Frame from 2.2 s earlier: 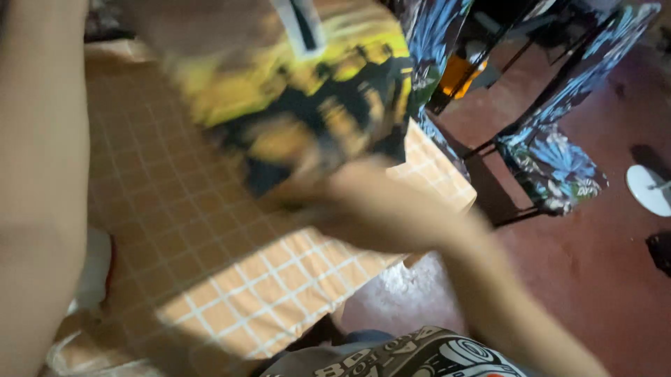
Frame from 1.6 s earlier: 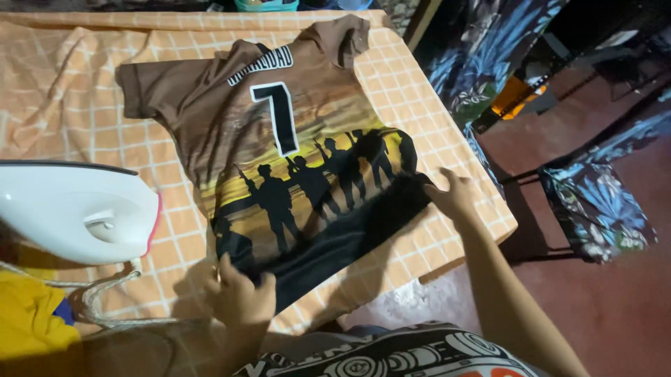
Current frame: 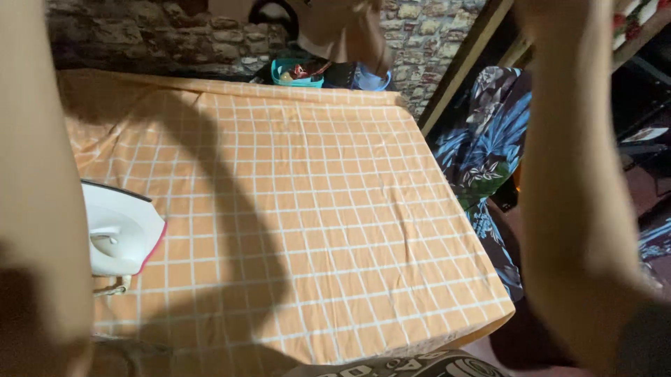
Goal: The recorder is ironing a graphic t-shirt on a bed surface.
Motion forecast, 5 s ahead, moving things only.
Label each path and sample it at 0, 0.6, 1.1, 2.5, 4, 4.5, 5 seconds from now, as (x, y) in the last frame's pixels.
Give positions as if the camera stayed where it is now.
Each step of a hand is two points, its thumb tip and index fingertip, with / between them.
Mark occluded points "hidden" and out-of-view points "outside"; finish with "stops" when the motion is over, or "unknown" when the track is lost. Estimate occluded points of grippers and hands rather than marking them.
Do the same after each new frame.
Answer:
brown graphic t-shirt with number 7: (341, 29) (282, 244) (290, 241) (310, 222) (277, 233) (275, 228) (268, 225)
left hand: outside (184, 354)/(190, 352) (207, 359)/(178, 364) (370, 119)/(369, 112) (131, 136)/(122, 128) (163, 130)/(156, 119) (215, 123)/(201, 105)

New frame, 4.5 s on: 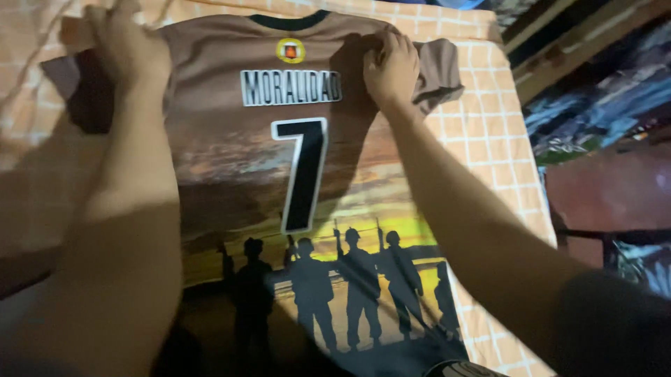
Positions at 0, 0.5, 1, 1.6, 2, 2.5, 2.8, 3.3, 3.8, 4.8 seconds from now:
brown graphic t-shirt with number 7: (301, 199) (292, 199) (289, 212) (297, 237) (303, 225) (289, 219) (298, 200) (309, 191) (311, 189) (310, 181)
left hand: (130, 29)/(115, 8) (213, 25)/outside (201, 332)/(153, 314) (173, 351)/(171, 351) outside/(176, 352) (187, 240)/(175, 244) (103, 47)/(90, 58) (21, 28)/(23, 39) (70, 56)/(13, 54) outside
right hand: (373, 58)/(381, 42) (376, 79)/(388, 52) (415, 242)/(430, 225) (456, 318)/(452, 315) (461, 332)/(452, 326) (447, 203)/(450, 213) (428, 78)/(433, 69) (469, 75)/(471, 65) (378, 66)/(393, 34) (459, 30)/(461, 45)

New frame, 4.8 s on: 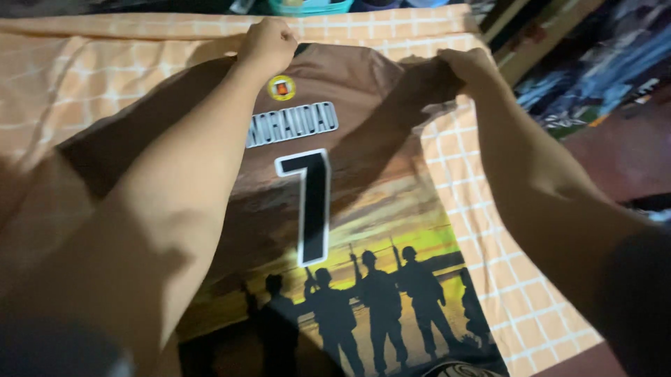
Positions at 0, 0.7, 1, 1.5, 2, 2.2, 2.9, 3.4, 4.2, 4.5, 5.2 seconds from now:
brown graphic t-shirt with number 7: (312, 225) (313, 225) (308, 217) (314, 214) (313, 210) (310, 212) (316, 247) stops
white and pink corded iron: outside outside outside outside outside outside outside outside (239, 216) (256, 206) (237, 155)
left hand: (289, 33)/(288, 32) (299, 40)/(296, 39) (273, 39)/(266, 31) (234, 98)/(218, 73) (224, 106)/(204, 79) (224, 116)/(202, 88) outside outside (293, 354)/(286, 316) (298, 355)/(294, 314) (299, 361)/(294, 311)
right hand: (441, 50)/(445, 64) (446, 47)/(453, 45) (465, 49)/(476, 46) (441, 95)/(451, 100) (448, 96)/(459, 78) (445, 89)/(454, 76) (265, 234)/(255, 220) outside (209, 172)/(214, 189) (225, 150)/(227, 168) (192, 95)/(209, 117)

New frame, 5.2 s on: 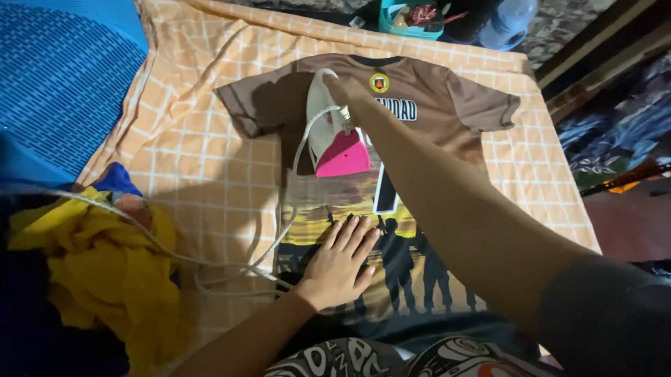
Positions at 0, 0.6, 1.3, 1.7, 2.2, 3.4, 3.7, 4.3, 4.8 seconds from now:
white and pink corded iron: (335, 126) (332, 151) (326, 122) (343, 135) (362, 124) (397, 119) (386, 154) (338, 125) (340, 180)
left hand: (372, 269)/(375, 229) (359, 250)/(363, 231) (278, 110)/(265, 83) (281, 108)/(269, 83) (280, 108)/(269, 83) (264, 111)/(260, 93) (257, 108)/(253, 91) (263, 111)/(257, 85) (318, 296)/(310, 282)
right hand: (324, 73)/(324, 94) (321, 100)/(331, 117) (315, 67)/(324, 85) (330, 83)/(342, 95) (350, 72)/(357, 83) (395, 70)/(398, 74) (379, 106)/(380, 111) (332, 76)/(333, 92) (331, 134)/(327, 153)

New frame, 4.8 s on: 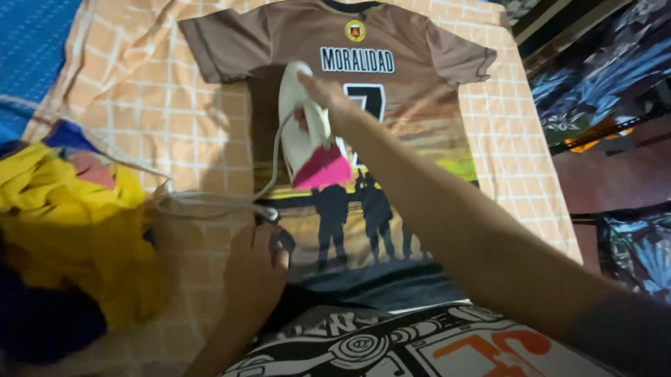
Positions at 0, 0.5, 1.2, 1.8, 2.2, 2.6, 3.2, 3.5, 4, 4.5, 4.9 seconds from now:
white and pink corded iron: (311, 129) (300, 163) (302, 171) (307, 198) (317, 206) (309, 203) (323, 242) (328, 268) (299, 192) (319, 295) (316, 258)
left hand: (282, 245)/(273, 231) (281, 288)/(269, 276) (373, 319)/(380, 298) (489, 303)/(504, 274) (482, 305)/(503, 277) (478, 309)/(496, 284) (323, 357)/(352, 324) (257, 332)/(264, 305) (247, 344)/(242, 302) (278, 171)/(276, 132) (276, 150)/(274, 121)
right hand: (298, 72)/(294, 96) (291, 107)/(284, 124) (289, 112)/(286, 131) (290, 143)/(288, 180) (296, 154)/(296, 184) (287, 150)/(291, 174) (306, 191)/(305, 205) (312, 217)/(318, 228) (283, 138)/(287, 155) (301, 257)/(312, 254) (317, 236)/(331, 194)

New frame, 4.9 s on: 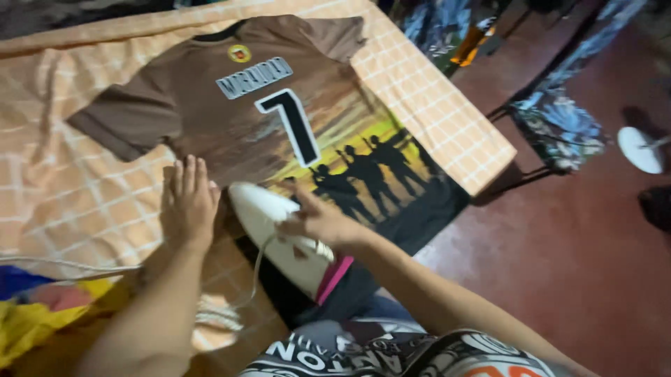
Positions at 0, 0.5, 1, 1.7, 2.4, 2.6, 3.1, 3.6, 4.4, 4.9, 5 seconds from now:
white and pink corded iron: (290, 243) (231, 155) (331, 219) (220, 107) (344, 172) (354, 185) (290, 104) (341, 140) (366, 133) (369, 125) (383, 143)
left hand: (214, 179)/(198, 155) (198, 186)/(185, 161) (198, 187)/(185, 161) (189, 197)/(173, 172) (188, 194)/(176, 170) (188, 194)/(176, 169) (185, 197)/(174, 172) (187, 195)/(174, 170) (180, 200)/(168, 175) stops
right hand: (280, 224)/(276, 187) (207, 123)/(218, 111) (327, 198)/(324, 181) (195, 67)/(199, 62) (342, 149)/(342, 135) (354, 158)/(351, 145) (280, 69)/(280, 72) (338, 111)/(335, 105) (369, 105)/(365, 96) (370, 96)/(365, 89) (387, 117)/(382, 110)

